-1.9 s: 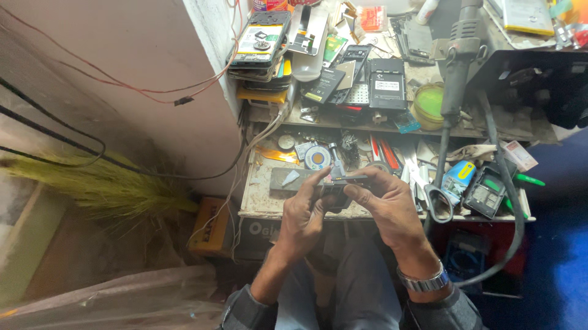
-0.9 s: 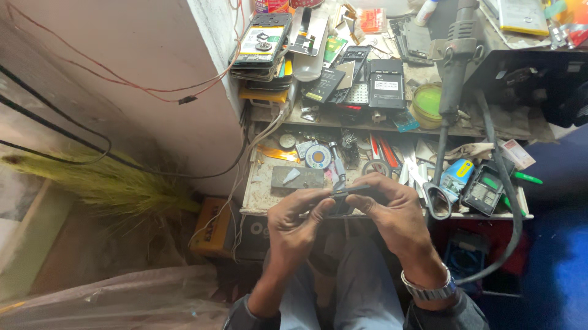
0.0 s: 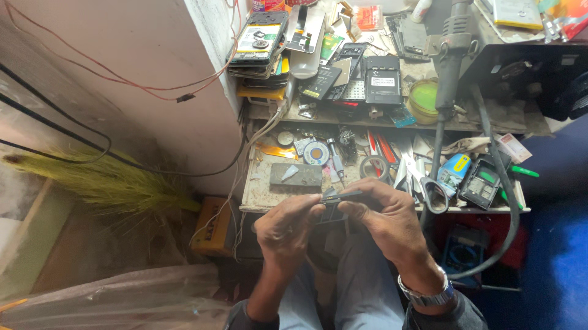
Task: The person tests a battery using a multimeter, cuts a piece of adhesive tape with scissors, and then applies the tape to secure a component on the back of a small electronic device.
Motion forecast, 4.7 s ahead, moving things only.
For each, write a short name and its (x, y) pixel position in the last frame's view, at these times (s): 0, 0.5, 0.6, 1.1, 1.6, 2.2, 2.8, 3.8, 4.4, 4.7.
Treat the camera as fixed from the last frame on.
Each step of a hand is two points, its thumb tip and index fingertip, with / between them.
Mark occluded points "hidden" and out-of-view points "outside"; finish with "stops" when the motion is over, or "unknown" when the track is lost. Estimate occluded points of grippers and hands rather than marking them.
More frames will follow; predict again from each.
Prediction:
left hand: (322, 209)/(315, 196) (319, 210)/(314, 198) (319, 210)/(315, 197) (318, 210)/(318, 197) (328, 198)/(329, 188) (328, 197)/(328, 186) (329, 198)/(332, 188) stops
right hand: (342, 207)/(341, 194) (341, 208)/(338, 197) (339, 209)/(338, 198) (342, 209)/(340, 196) (348, 198)/(348, 187) (348, 203)/(352, 177) (349, 195)/(344, 186) (348, 199)/(345, 189) (349, 198)/(345, 189) (351, 201)/(351, 186)

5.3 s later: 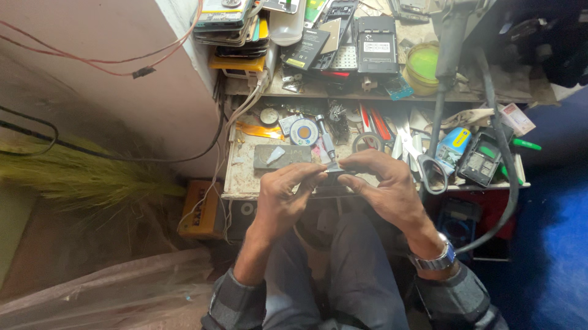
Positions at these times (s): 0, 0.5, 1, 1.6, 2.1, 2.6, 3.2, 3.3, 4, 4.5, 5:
left hand: (321, 178)/(324, 165) (322, 178)/(323, 164) (321, 179)/(322, 165) (319, 180)/(322, 165) (316, 179)/(313, 156) (319, 178)/(319, 168) (315, 179)/(318, 166) stops
right hand: (342, 182)/(342, 163) (341, 180)/(340, 167) (344, 180)/(342, 166) (344, 178)/(339, 165) (351, 176)/(339, 168) (351, 176)/(339, 168) (350, 176)/(338, 168) (352, 175)/(339, 168) (348, 178)/(339, 170) (348, 173)/(340, 160) (347, 172)/(340, 159)

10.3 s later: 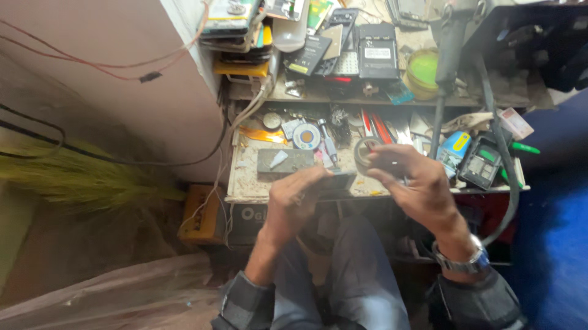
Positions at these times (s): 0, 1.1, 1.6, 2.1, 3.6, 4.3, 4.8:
small black phone body with screen: (333, 182) (215, 196) (214, 202) (226, 204) (248, 182) (246, 183) (242, 187)
grey rectangular stone block: (286, 160) (282, 160) (326, 170) (325, 178) (313, 176) stops
left hand: (319, 182)/(325, 172) (189, 206)/(179, 203) (187, 211)/(180, 209) (199, 211)/(193, 207) (224, 182)/(221, 173) (222, 185)/(218, 178) (218, 191)/(214, 185)
right hand: (371, 172)/(376, 150) (301, 175)/(297, 147) (344, 189)/(348, 157) (337, 196)/(343, 167) (377, 192)/(385, 180) (369, 199)/(370, 187) (331, 194)/(340, 168)

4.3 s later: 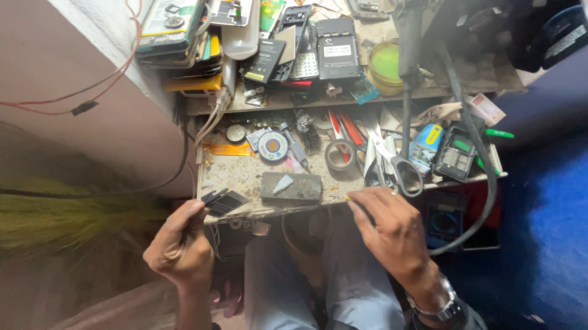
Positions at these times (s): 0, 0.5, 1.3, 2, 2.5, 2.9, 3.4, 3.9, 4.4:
small black phone body with screen: (224, 202) (221, 207) (221, 209) (219, 211) (217, 212) (205, 211) (198, 209) (209, 207) (201, 211)
grey rectangular stone block: (291, 187) (292, 186) (276, 189) (276, 189) (275, 189) (294, 149) (272, 189) (263, 188) (263, 188)
left hand: (200, 207)/(193, 201) (195, 214)/(189, 209) (194, 214)/(186, 210) (194, 216)/(185, 214) (190, 222)/(184, 216) (176, 219)/(168, 217) (168, 219)/(160, 215) (177, 218)/(175, 211) (174, 225)/(168, 208)
right hand: (354, 206)/(354, 194) (315, 204)/(321, 176) (362, 154)/(362, 136) (346, 164)/(348, 152) (291, 207)/(290, 176) (312, 170)/(313, 139) (286, 203)/(284, 174) (338, 178)/(342, 165) (440, 174)/(448, 158)

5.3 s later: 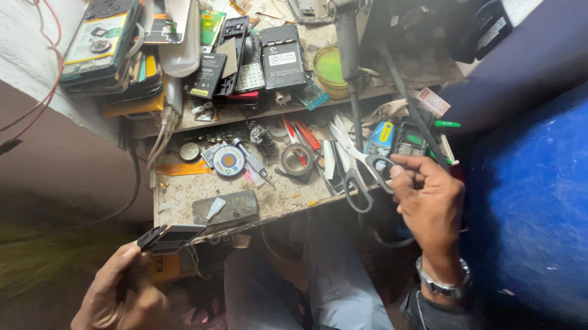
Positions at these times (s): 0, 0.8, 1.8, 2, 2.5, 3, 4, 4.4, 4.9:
small black phone body with screen: (172, 238) (178, 240) (171, 243) (172, 244) (172, 244) (171, 244) (167, 247) (163, 246) (159, 245)
grey-handled scissors: (359, 162) (267, 197) stops
roll of dark adhesive tape: (297, 160) (291, 162) (270, 200) (265, 201) stops
round blue and white solder wick spool: (229, 160) (229, 160) (229, 160) (229, 160) (229, 160) (229, 160) (228, 163) (244, 119) (227, 172)
red and white cutter: (291, 133) (291, 133) (291, 133) (291, 133) (285, 140) (274, 138) (217, 168) stops
left hand: (143, 255)/(131, 251) (147, 251)/(138, 253) (139, 255)/(132, 258) (141, 256)/(133, 257) (142, 258)/(130, 256) (144, 255)/(130, 256) (143, 260)/(129, 261) (136, 261)/(122, 260) (134, 256)/(121, 257)
right hand: (393, 170)/(395, 159) (314, 178)/(297, 166) (314, 201)/(293, 189) (326, 175)/(303, 165) (295, 162)/(314, 146) (304, 148)/(314, 142) (242, 177)/(228, 155) (256, 140)/(244, 101) (228, 192)/(228, 170)

